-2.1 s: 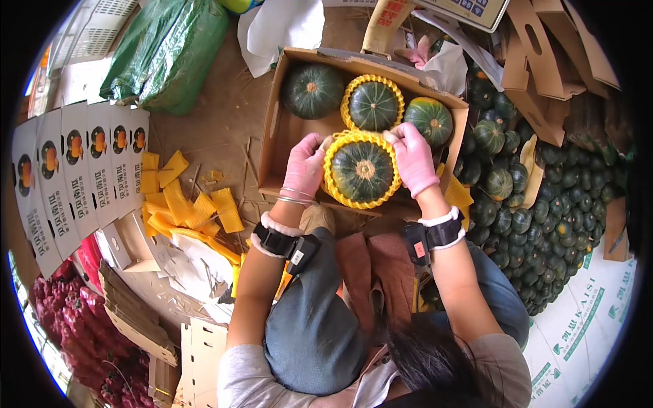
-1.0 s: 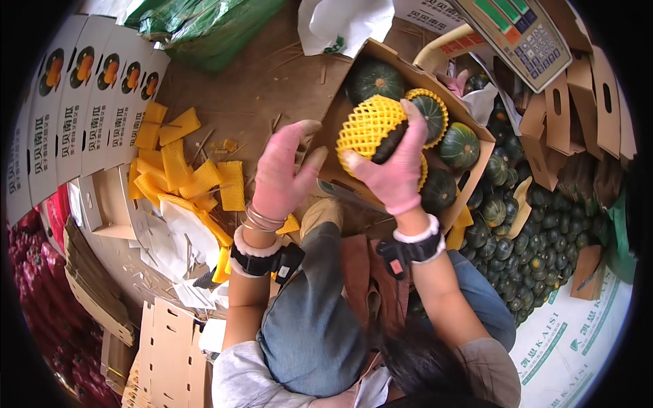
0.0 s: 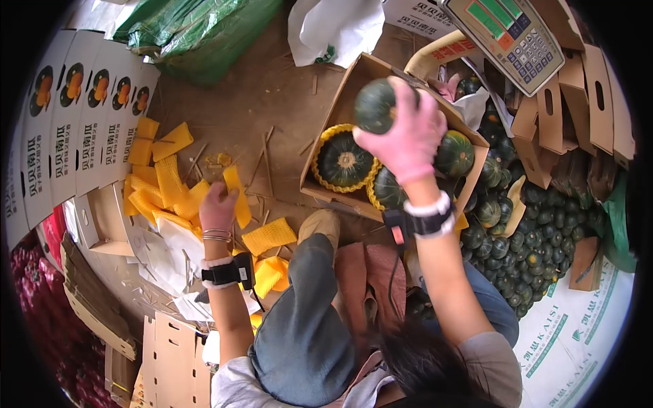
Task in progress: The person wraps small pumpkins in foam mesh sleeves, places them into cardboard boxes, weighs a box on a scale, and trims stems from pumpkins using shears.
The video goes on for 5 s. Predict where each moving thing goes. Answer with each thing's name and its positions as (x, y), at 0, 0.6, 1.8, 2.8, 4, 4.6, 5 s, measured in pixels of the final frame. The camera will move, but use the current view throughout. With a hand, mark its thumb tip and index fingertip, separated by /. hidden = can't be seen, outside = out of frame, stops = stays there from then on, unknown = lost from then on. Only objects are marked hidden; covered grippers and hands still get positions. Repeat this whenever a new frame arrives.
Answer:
round dark green pumpkin: (382, 107) (399, 191) (399, 191) (399, 191) (422, 202) (439, 203) (420, 110)
yellow foam mesh sleeve: (237, 196) (374, 231) (406, 267) (394, 209) (422, 200) (438, 200) (416, 103)
left hand: (236, 192)/(229, 190) (368, 183)/(371, 190) (387, 260)/(389, 247) (361, 197)/(351, 196) (406, 230)/(419, 180) (414, 253)/(439, 187) (337, 139)/(349, 113)
right hand: (365, 130)/(394, 78) (364, 260)/(384, 241) (408, 253)/(407, 249) (428, 195)/(423, 189) (434, 215)/(445, 196) (444, 225)/(469, 188) (383, 127)/(454, 91)

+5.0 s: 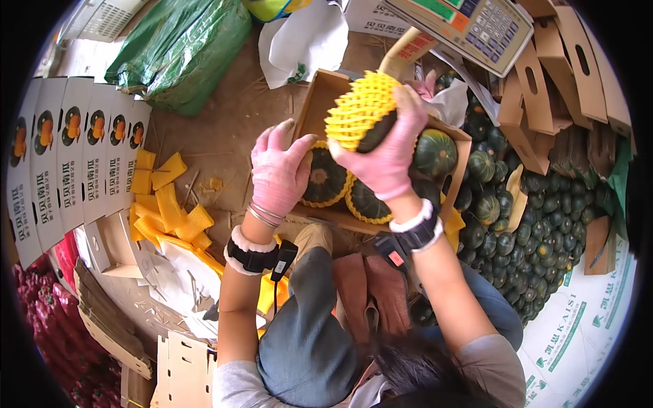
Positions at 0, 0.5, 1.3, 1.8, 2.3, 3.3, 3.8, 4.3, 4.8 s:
round dark green pumpkin: (367, 114) (330, 111) (335, 117) stops
yellow foam mesh sleeve: (362, 108) (327, 111) (335, 117) stops
yellow foam mesh sleeve: (453, 221) (453, 221) (459, 216) (455, 216) (351, 238) (320, 206) (336, 239) (347, 253) (353, 259)
left hand: (304, 155)/(309, 129) (290, 148)/(289, 125) (201, 218)/(191, 206) (274, 214)/(263, 207) (341, 261)/(329, 238) (309, 230)/(310, 214) (323, 237)/(311, 216) (300, 267)/(314, 247) (348, 267)/(342, 252)
right hand: (338, 138)/(397, 88) (310, 138)/(319, 93) (457, 224)/(465, 228) (441, 230)/(452, 228) (389, 264)/(399, 228) (353, 211)/(344, 185) (346, 248)/(334, 219) (385, 246)/(369, 225) (346, 253)/(349, 242)

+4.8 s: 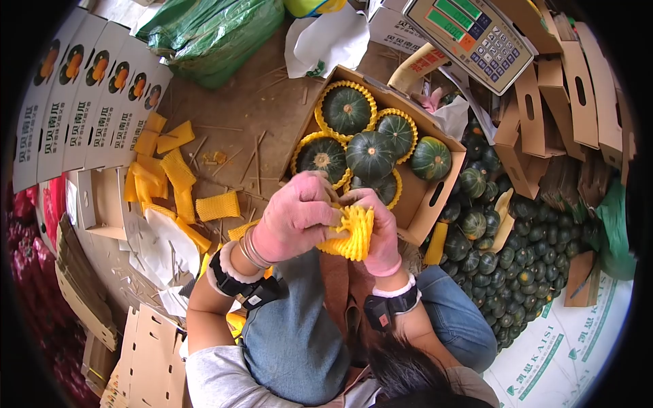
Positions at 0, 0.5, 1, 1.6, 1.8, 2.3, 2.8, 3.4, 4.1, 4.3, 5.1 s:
small dark green pumpkin: (370, 155) (370, 155) (370, 155) (409, 195) (404, 197) (445, 208) (418, 202) stops
yellow foam mesh sleeve: (347, 232) (363, 203) (380, 191) (387, 192) (386, 192) (431, 206) (412, 199) (414, 204) stops
striped green pumpkin with an orange patch: (430, 157) (430, 157) (430, 157) (430, 157) (430, 157) (430, 157) (430, 157) (429, 157) (364, 149) (369, 149) (369, 149)
yellow foam mesh sleeve: (217, 206) (217, 206) (217, 206) (217, 206) (217, 206) (217, 206) (217, 206) (217, 206) (218, 209) (217, 208) (291, 167)
left hand: (342, 236)/(338, 219) (347, 187)/(346, 195) (372, 176)/(372, 169) (377, 204)/(391, 172) (372, 218)/(392, 175) (396, 271)/(428, 204) (383, 209)/(399, 162) (222, 212)/(196, 199) (233, 199)/(221, 202) (232, 202)/(224, 201) (293, 201)/(286, 181)
right hand: (341, 225)/(345, 214) (410, 181)/(396, 176) (408, 185)/(409, 181) (407, 206)/(415, 190) (400, 213)/(409, 189) (414, 225)/(446, 188) (397, 214)/(422, 184) (412, 174)/(433, 135) (333, 175)/(351, 136) (281, 220)/(291, 208) (298, 186)/(306, 160)

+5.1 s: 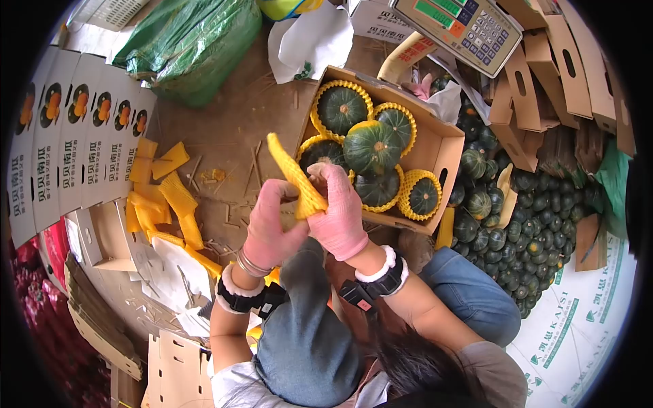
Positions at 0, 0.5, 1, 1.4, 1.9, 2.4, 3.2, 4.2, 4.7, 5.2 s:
striped green pumpkin with an orange patch: (371, 148) (371, 148) (371, 148) (371, 148) (371, 148) (371, 148) (385, 183) (469, 144) (430, 146) (430, 150)
yellow foam mesh sleeve: (297, 178) (322, 233) (342, 260) (389, 192) (383, 196) (380, 177) (385, 183) (466, 138) (428, 145) (432, 149)
left hand: (305, 213)/(296, 194) (305, 233)/(316, 219) (315, 282)/(321, 272) (366, 198)/(358, 191) (361, 184)/(356, 168) (356, 147)/(348, 147) (369, 215)/(376, 152) (425, 162)/(430, 122) (402, 152)/(412, 120) (329, 142)/(316, 109)
right hand: (308, 197)/(313, 171) (336, 239)/(320, 227) (359, 247)/(345, 234) (424, 176)/(416, 176) (404, 190)/(409, 185) (402, 150)/(403, 154) (404, 203)/(406, 166) (443, 150)/(495, 135) (413, 163)/(441, 126) (411, 166)/(436, 134)

